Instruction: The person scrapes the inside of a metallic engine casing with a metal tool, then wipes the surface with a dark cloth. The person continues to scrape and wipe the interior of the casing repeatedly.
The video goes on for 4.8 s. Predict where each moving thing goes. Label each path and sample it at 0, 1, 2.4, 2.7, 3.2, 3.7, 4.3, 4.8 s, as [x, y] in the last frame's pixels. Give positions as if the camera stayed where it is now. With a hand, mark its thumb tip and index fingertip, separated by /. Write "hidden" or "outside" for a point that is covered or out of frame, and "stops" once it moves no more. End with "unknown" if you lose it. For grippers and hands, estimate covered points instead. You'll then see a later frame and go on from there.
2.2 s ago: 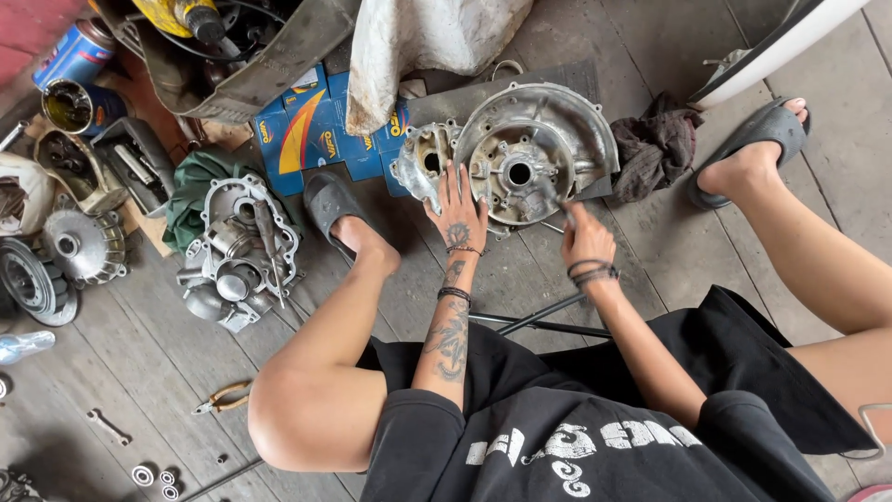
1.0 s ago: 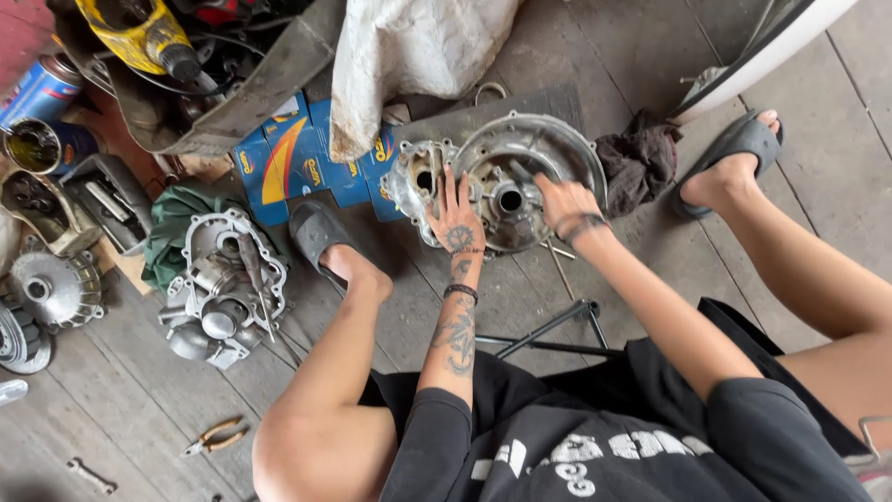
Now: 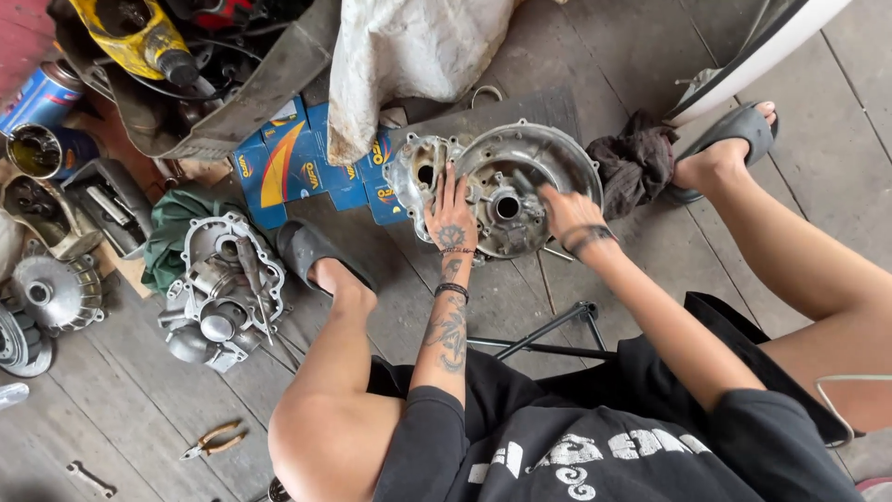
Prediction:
large round metal engine casing: [506, 195] [508, 184] [510, 183] [514, 181] stops
slim dark-handled metal scraping tool: [532, 190] [491, 191] [508, 227] [518, 234] [521, 229] [515, 219] [494, 221] [492, 217]
left hand: [458, 191]/[464, 176] [465, 210]/[459, 191] [458, 191]/[431, 188] [461, 186]/[449, 180] [464, 180]/[448, 176] stops
right hand: [547, 208]/[544, 204] [495, 225]/[494, 208] [505, 231]/[503, 222] [537, 249]/[526, 241] [528, 241]/[527, 237] [522, 233]/[523, 227] [500, 245]/[496, 225] [495, 237]/[491, 221]

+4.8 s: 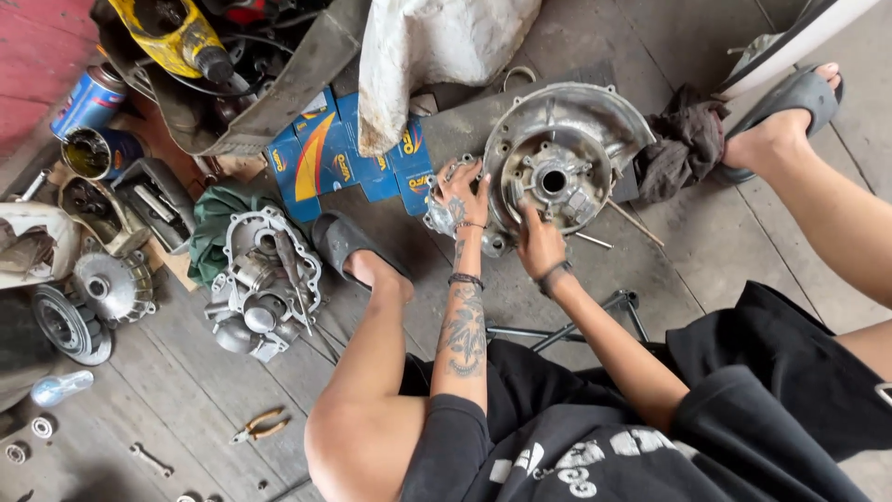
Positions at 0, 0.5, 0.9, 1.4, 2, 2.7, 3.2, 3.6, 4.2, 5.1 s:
slim dark-handled metal scraping tool: [523, 208] [522, 197] [522, 203] [518, 186] [521, 192] [527, 188] [520, 179] [528, 210] [532, 209] [540, 197]
left hand: [488, 172]/[481, 162] [484, 178]/[481, 155] [494, 191]/[448, 177] [485, 189]/[438, 176] stops
right hand: [527, 228]/[522, 212] [523, 211]/[519, 200] [526, 225]/[523, 215] [518, 201]/[517, 188] [511, 203]/[519, 189] [522, 182]/[520, 176] [516, 182]/[515, 178] [522, 212]/[531, 197] [530, 215]/[536, 195] [550, 218]/[545, 200]

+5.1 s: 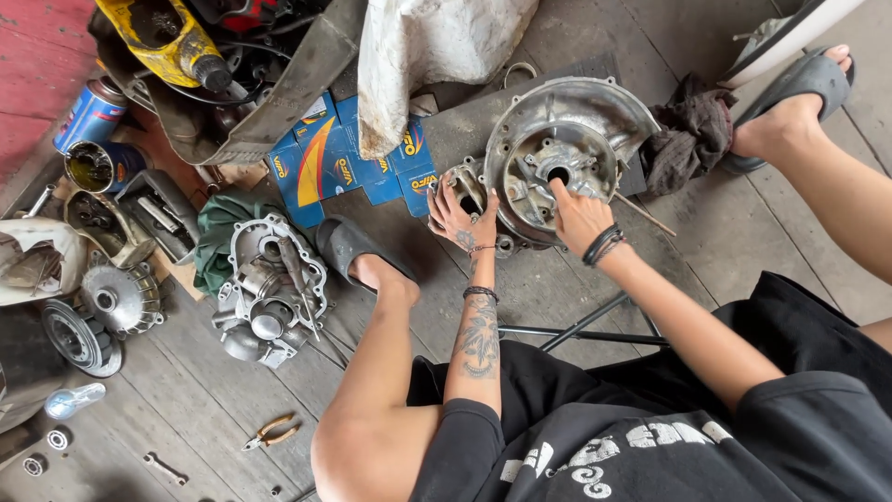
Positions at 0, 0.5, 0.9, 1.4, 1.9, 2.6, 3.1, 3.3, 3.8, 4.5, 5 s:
slim dark-handled metal scraping tool: [549, 192] [543, 200] [543, 179] [553, 210] [550, 195] [546, 169] [563, 197] [570, 204] [562, 189] [510, 137] [492, 152]
right hand: [560, 214]/[555, 195] [557, 228]/[549, 205] [567, 203]/[552, 190] [568, 241]/[560, 219] [570, 213]/[562, 202] [569, 181]/[563, 175] [577, 216]/[571, 208] [580, 217]/[576, 209] [581, 173]/[569, 172] [529, 171]/[524, 176] [517, 174]/[519, 177]

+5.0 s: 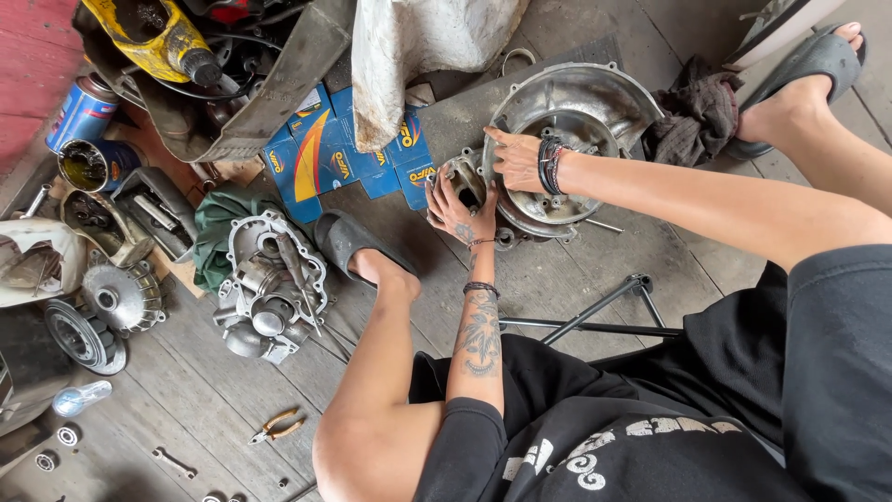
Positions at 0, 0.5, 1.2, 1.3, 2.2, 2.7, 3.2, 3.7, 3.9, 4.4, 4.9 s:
slim dark-handled metal scraping tool: [491, 145] [511, 139] [519, 139] [531, 97] [520, 146] [535, 113] [546, 108] [546, 100] [555, 97] [553, 131] [557, 164]
right hand: [517, 167]/[519, 171] [531, 162]/[538, 167] [523, 158]/[535, 160] [512, 133]/[522, 127] [532, 171]/[545, 175] [537, 162]/[538, 163] [537, 168]/[539, 166] [539, 166]/[539, 165] [538, 162]/[538, 160] [547, 172]/[549, 171] [559, 186]/[568, 190]

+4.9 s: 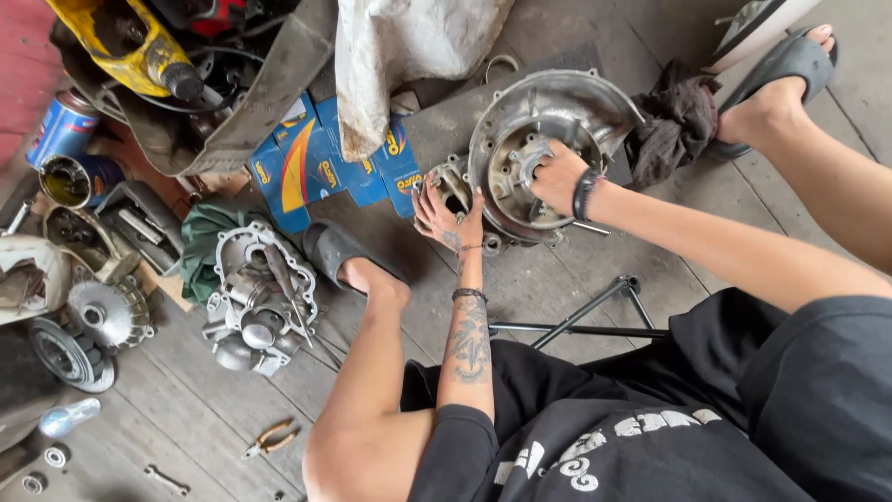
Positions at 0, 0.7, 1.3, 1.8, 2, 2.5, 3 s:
slim dark-handled metal scraping tool: [544, 165] [578, 182] [577, 195] [561, 198] [557, 196] [577, 176] [558, 148]
right hand: [547, 187]/[556, 190] [584, 181]/[592, 183] [567, 181]/[577, 199] [559, 189]/[552, 196] [564, 190]/[556, 197] [576, 178]/[576, 172] [568, 154]/[570, 152]

